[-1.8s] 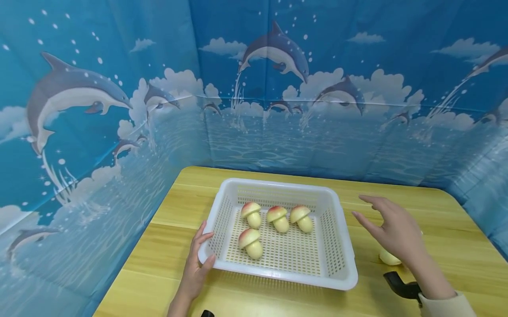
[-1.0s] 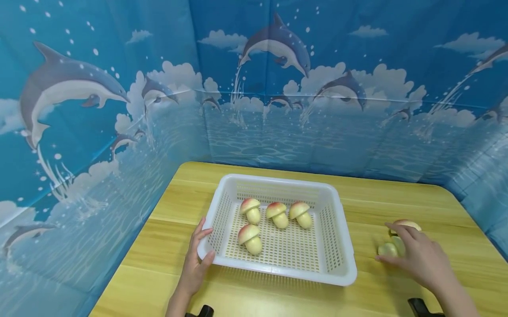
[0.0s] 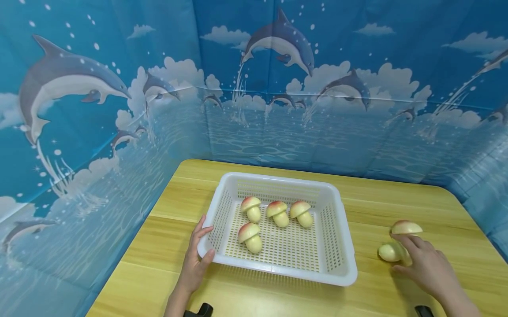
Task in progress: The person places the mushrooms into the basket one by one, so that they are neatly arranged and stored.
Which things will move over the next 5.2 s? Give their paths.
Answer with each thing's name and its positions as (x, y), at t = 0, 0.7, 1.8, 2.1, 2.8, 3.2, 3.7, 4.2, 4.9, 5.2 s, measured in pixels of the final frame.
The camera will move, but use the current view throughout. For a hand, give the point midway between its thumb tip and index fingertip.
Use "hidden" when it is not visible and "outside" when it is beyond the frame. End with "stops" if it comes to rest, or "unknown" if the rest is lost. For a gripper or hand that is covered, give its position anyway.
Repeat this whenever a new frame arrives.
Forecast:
pale yellow toy mushroom: (395, 252) (389, 251) (387, 250) (389, 249) (392, 239) (388, 234) (380, 228) (368, 222) (340, 217) (333, 219)
right hand: (399, 254) (394, 250) (394, 247) (395, 246) (397, 237) (394, 233) (387, 228) (375, 220) (345, 214) (336, 217)

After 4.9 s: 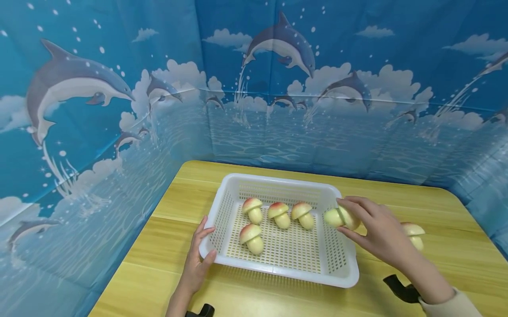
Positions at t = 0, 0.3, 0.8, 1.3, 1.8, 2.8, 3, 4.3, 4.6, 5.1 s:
pale yellow toy mushroom: (341, 217) (334, 219) (321, 219) (310, 223) (303, 227) (293, 236) (292, 237) (288, 240) (285, 241) (282, 242)
right hand: (346, 215) (337, 218) (324, 219) (312, 224) (306, 229) (299, 236) (299, 239) (295, 239) (292, 237) (289, 237)

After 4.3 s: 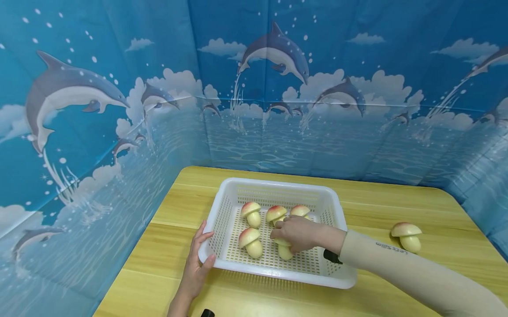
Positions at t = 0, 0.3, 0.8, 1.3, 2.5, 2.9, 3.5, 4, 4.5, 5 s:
right hand: (291, 245) (288, 243) (285, 243) (283, 241) (296, 221) (317, 206) (358, 198) (386, 204) (405, 211) (413, 219)

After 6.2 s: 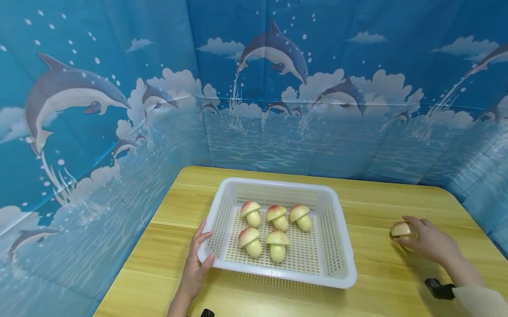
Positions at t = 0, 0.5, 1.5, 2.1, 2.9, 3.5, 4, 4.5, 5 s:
pale yellow toy mushroom: (405, 233) (404, 233) (403, 235) (400, 230) (386, 220) (368, 215) (353, 216) (342, 219) (334, 225)
right hand: (407, 228) (403, 230) (403, 231) (401, 229) (389, 220) (370, 215) (357, 218) (344, 220) (335, 227)

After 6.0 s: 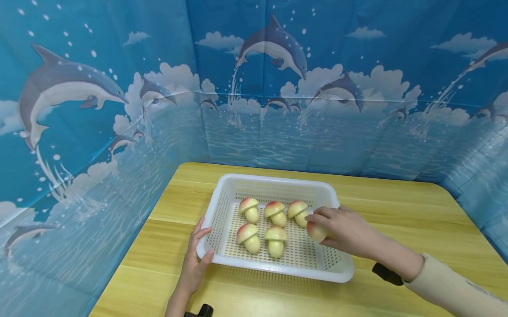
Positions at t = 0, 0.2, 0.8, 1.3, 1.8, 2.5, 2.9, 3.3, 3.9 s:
pale yellow toy mushroom: (320, 232) (318, 234) (311, 240) (308, 240) (305, 240) (306, 240) stops
right hand: (321, 233) (319, 236) (315, 244) (311, 242) (308, 241) stops

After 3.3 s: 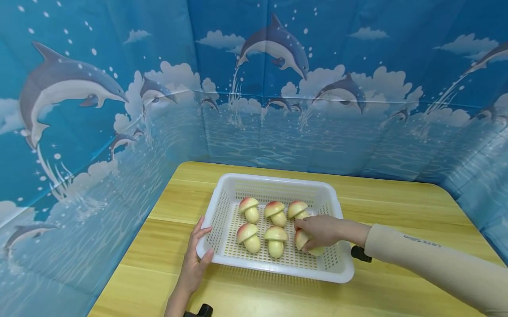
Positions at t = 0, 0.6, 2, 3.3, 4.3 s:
right hand: (307, 242) (306, 243) (306, 243) (309, 239) (317, 228)

